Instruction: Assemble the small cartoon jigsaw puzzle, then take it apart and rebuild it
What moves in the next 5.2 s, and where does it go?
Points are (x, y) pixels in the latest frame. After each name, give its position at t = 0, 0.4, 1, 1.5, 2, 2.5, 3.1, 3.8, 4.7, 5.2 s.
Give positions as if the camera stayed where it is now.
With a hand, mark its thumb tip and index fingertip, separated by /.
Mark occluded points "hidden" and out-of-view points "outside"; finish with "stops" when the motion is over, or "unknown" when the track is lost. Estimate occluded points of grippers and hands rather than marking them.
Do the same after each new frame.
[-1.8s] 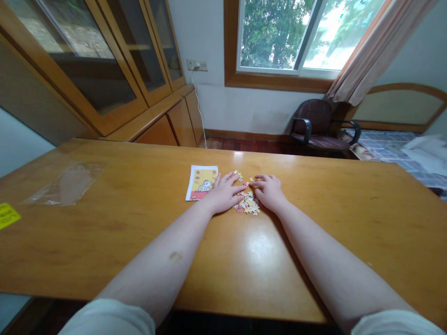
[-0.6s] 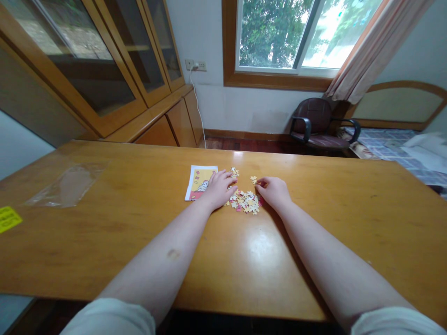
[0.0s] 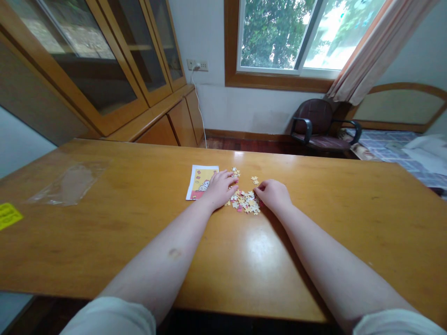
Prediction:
left hand: (236, 186)/(238, 180) (237, 188)/(240, 182) (242, 194)/(244, 186) (238, 189)/(238, 181) (238, 189)/(238, 181) (237, 188)/(238, 180) (237, 187)/(238, 180) (237, 187)/(238, 180) (237, 187)/(238, 181) (244, 196)/(246, 186)
right hand: (256, 189)/(258, 191) (252, 189)/(250, 188) (250, 188)/(250, 188) (258, 181)/(256, 179) (257, 188)/(256, 188) (260, 198)/(257, 193) (259, 193)/(257, 189) (261, 187)/(259, 187) (261, 189)/(251, 188) (253, 189)/(249, 179)

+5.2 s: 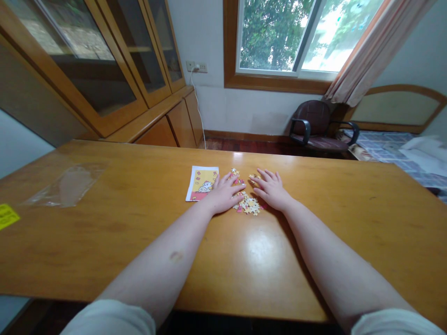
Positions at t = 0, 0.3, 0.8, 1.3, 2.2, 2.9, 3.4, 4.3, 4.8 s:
left hand: (243, 197)/(246, 187) (243, 193)/(244, 184) (238, 188)/(240, 182) (236, 184)/(238, 179) (228, 188)/(238, 186) (235, 192)/(244, 186) (234, 188)/(240, 185) (241, 195)/(245, 188) (237, 190)/(241, 184)
right hand: (252, 190)/(249, 179) (253, 189)/(251, 177) (244, 196)/(238, 191) (253, 185)/(249, 185) (262, 209)/(264, 199) (252, 190)/(246, 188) (256, 203)/(253, 199) (255, 193)/(248, 194) (250, 199)/(252, 200)

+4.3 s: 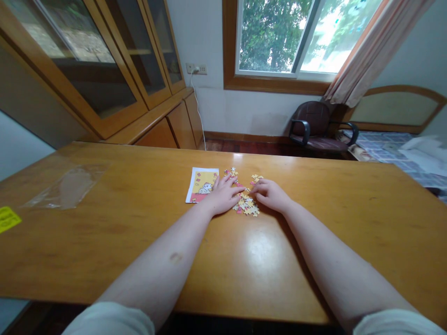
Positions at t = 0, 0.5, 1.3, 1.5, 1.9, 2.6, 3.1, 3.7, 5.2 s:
pale yellow jigsaw piece: hidden (252, 198) (254, 188) (258, 188) hidden hidden hidden hidden hidden
left hand: (241, 196)/(245, 189) (236, 191)/(241, 185) (238, 194)/(243, 191) (238, 193)/(243, 191) (237, 193)/(243, 190) (237, 193)/(243, 191) (237, 195)/(244, 196) (240, 194)/(243, 187) (229, 186)/(234, 182)
right hand: (254, 194)/(248, 195) (250, 200)/(252, 201) (253, 188)/(254, 192) (258, 187)/(261, 189) (249, 201)/(245, 197) (262, 185)/(258, 185) (258, 193)/(247, 194) (258, 196)/(249, 199) (251, 192)/(248, 192)

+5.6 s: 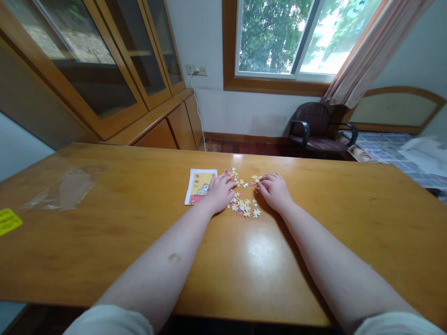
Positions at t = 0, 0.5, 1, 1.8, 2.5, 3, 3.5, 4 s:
left hand: (232, 191)/(237, 185) (224, 187)/(231, 185) (214, 183)/(221, 183) (224, 186)/(233, 185) (230, 185)/(234, 182) (223, 186)/(231, 184) (225, 186)/(232, 186) (239, 197)/(246, 192)
right hand: (259, 184)/(257, 189) (259, 183)/(257, 189) (259, 183)/(257, 190) (259, 183)/(257, 189) (257, 184)/(256, 189) (255, 195)/(254, 203) (252, 194)/(248, 198) (251, 193)/(246, 189)

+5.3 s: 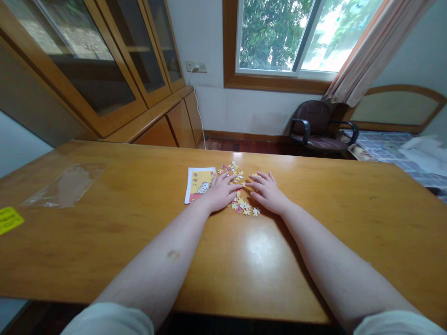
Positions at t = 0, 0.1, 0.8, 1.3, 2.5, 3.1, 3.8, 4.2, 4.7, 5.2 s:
left hand: (236, 193)/(243, 188) (235, 192)/(242, 186) (232, 190)/(239, 193) (225, 186)/(233, 183) (225, 186)/(234, 182) (230, 190)/(240, 194) (231, 190)/(241, 191) (232, 192)/(242, 190) (232, 191)/(241, 189) (230, 187)/(237, 183)
right hand: (251, 193)/(245, 186) (249, 197)/(242, 190) (245, 200)/(241, 189) (245, 198)/(242, 189) (249, 201)/(240, 199) (253, 190)/(248, 189) (249, 192)/(251, 193) (248, 196)/(242, 195) (246, 197)/(247, 197) (252, 189)/(251, 192)

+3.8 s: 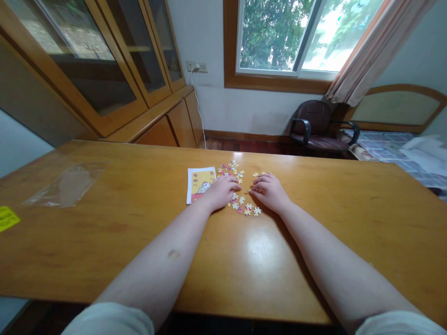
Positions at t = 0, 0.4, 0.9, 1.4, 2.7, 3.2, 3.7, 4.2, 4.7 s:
left hand: (232, 190)/(242, 191) (233, 192)/(243, 189) (232, 190)/(241, 188) (231, 187)/(238, 183) (224, 184)/(233, 182) (229, 190)/(239, 192) (234, 193)/(237, 193) (235, 190)/(238, 192) (232, 190)/(239, 194)
right hand: (250, 191)/(251, 193) (249, 196)/(242, 195) (246, 197)/(247, 197) (252, 188)/(252, 192) (254, 186)/(252, 184) (254, 186)/(252, 185) (252, 188)/(249, 186) (246, 199)/(245, 198) (248, 200)/(244, 199)

